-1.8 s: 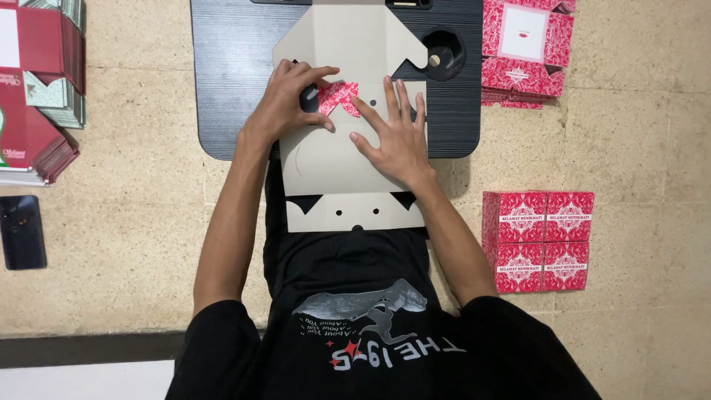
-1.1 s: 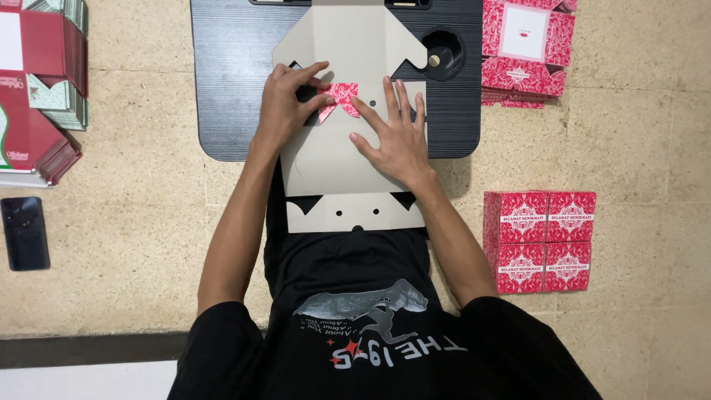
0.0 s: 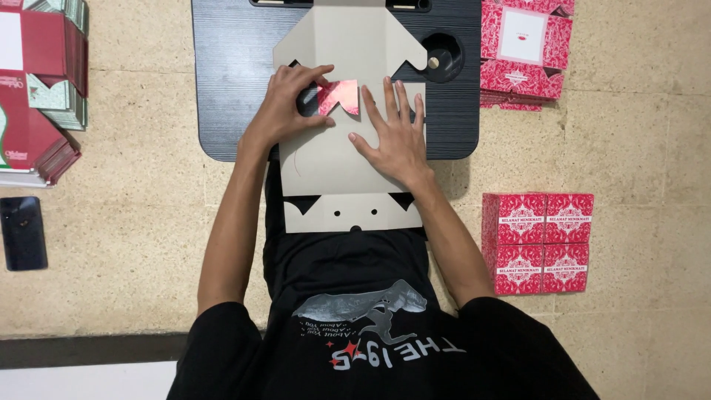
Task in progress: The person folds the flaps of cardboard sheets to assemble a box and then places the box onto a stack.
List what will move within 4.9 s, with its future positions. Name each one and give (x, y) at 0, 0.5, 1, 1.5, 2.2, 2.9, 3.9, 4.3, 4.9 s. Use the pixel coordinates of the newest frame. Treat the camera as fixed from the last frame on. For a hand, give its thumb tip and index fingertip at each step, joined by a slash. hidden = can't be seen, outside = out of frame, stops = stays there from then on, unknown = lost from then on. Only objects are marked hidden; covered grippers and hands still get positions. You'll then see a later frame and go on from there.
die-cut cardboard box sheet, grey with red patterned side: (351, 118) (352, 98) (346, 71) stops
left hand: (335, 126)/(332, 69) (286, 73)/(282, 58) (389, 160)/(386, 125) (390, 158)/(386, 126) (362, 129)/(353, 86) (372, 135)/(370, 100) (362, 112)/(372, 82) stops
right hand: (350, 134)/(363, 87) (349, 115)/(369, 67) (390, 63)/(388, 36) (425, 145)/(425, 140) (355, 171)/(356, 140) (388, 72)/(414, 41) (379, 90)/(428, 42) (376, 128)/(418, 75) (378, 142)/(413, 86)

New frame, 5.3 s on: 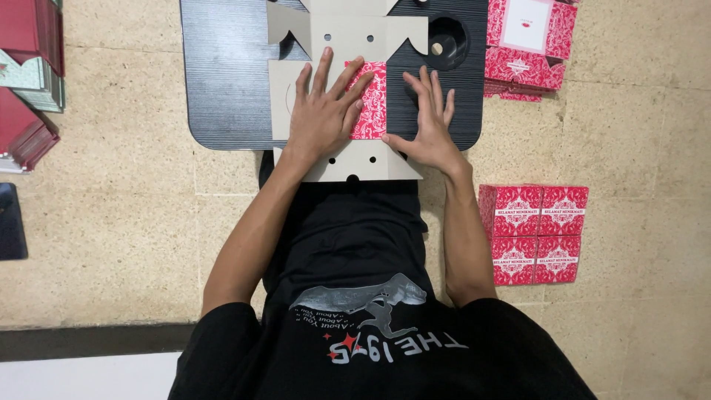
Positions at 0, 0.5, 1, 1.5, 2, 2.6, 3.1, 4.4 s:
left hand: (363, 103)/(372, 68) (364, 102)/(374, 68) (361, 99)/(371, 66) (362, 101)/(370, 66) (342, 87)/(337, 40) (365, 101)/(353, 49) (320, 102)/(285, 63) (351, 141)/(355, 123)
right hand: (379, 136)/(403, 76) (385, 53)/(422, 11) (376, 110)/(415, 57) (378, 134)/(420, 81) (340, 170)/(326, 165) (348, 121)/(368, 73) (351, 120)/(369, 74) (356, 123)/(349, 87)

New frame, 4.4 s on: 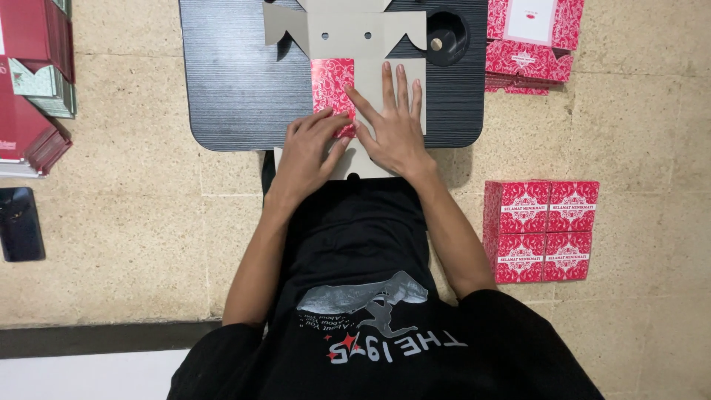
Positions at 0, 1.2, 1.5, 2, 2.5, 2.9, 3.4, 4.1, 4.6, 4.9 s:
left hand: (347, 139)/(351, 121) (334, 118)/(316, 70) (337, 154)/(321, 108) (314, 141)/(315, 133) (313, 100)/(316, 62) (313, 138)/(318, 106) (331, 173)/(312, 150) (335, 182)/(321, 176) (332, 166)/(316, 128) (326, 185)/(319, 141)
right hand: (354, 122)/(346, 85) (355, 108)/(347, 87) (357, 108)/(348, 91) (354, 111)/(347, 90) (351, 112)/(347, 89) (354, 110)/(347, 90) (355, 111)/(348, 90) (364, 107)/(365, 74) stops

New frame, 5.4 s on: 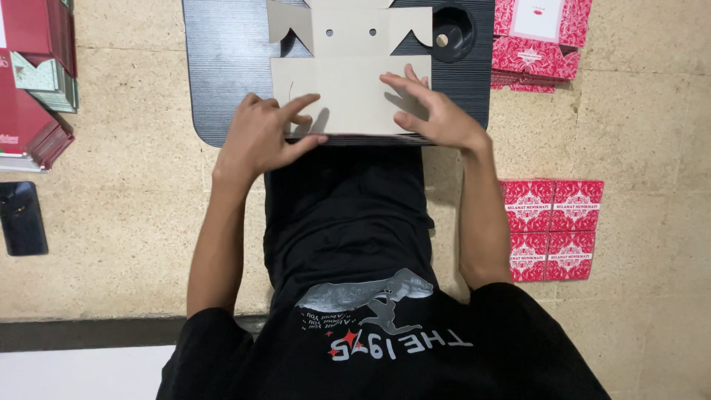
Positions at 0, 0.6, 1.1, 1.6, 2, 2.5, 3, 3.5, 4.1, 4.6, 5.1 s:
left hand: (328, 139)/(317, 95) (320, 104)/(316, 85) (319, 113)/(318, 94) (318, 117)/(328, 94) (338, 111)/(321, 100) (341, 120)/(353, 94) (343, 118)/(354, 94) (342, 126)/(354, 99) (340, 127)/(354, 102) (339, 123)/(354, 98) (340, 144)/(353, 95)
right hand: (392, 119)/(381, 77) (399, 118)/(392, 86) (387, 134)/(388, 94) (391, 130)/(386, 100) (393, 131)/(388, 104) (394, 129)/(396, 110) (321, 137)/(343, 74) (314, 140)/(343, 62) (336, 145)/(377, 67) (377, 140)/(420, 80) (384, 137)/(428, 75)

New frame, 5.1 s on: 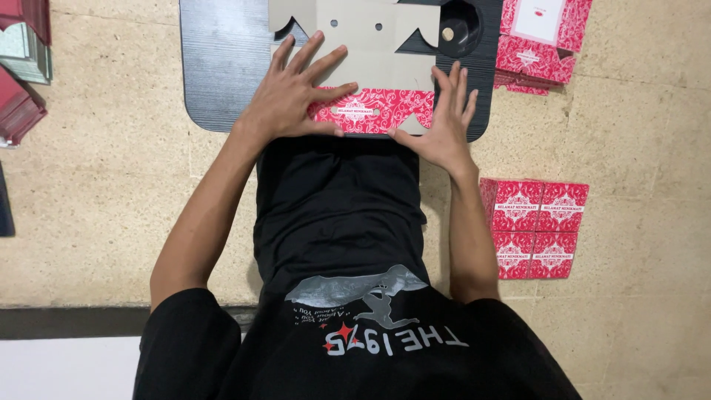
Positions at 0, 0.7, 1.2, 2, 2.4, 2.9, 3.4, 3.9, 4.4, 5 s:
die-cut cardboard box sheet, grey with red patterned side: (355, 41) (359, 44) (403, 51) (410, 80) (421, 61) (423, 60) (421, 60) (417, 59) (418, 65) (420, 66)
left hand: (343, 135)/(358, 85) (333, 141)/(361, 72) (307, 91)/(324, 88) (272, 35)/(286, 45) (295, 57)/(295, 38) (308, 129)/(287, 102) (319, 157)/(312, 120) (308, 78)/(292, 76) (310, 70)/(310, 67) (310, 94)/(292, 43)
right hand: (386, 131)/(435, 69) (400, 136)/(417, 89) (357, 204)/(360, 170) (313, 136)/(315, 79) (324, 110)/(325, 58) (327, 109)/(332, 81) (330, 111)/(329, 100) (332, 115)/(329, 80) (325, 107)/(335, 54) (307, 98)/(336, 33)

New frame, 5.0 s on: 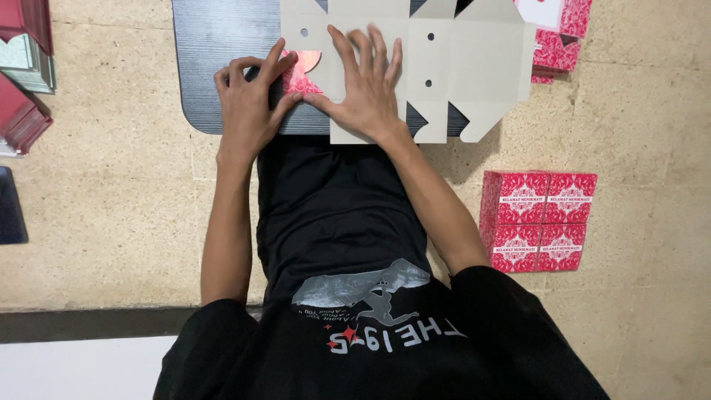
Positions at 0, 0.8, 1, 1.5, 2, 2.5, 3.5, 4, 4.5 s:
left hand: (303, 93)/(282, 42) (309, 87)/(288, 50) (333, 99)/(295, 49) (316, 93)/(209, 23) (311, 92)/(222, 22) (300, 93)/(226, 19) unknown
right hand: (301, 96)/(327, 30) (313, 96)/(333, 33) (311, 96)/(332, 34) (313, 96)/(334, 38) (303, 94)/(338, 24) (317, 95)/(336, 37) (313, 90)/(334, 33) (322, 73)/(335, 32) (319, 72)/(334, 30)

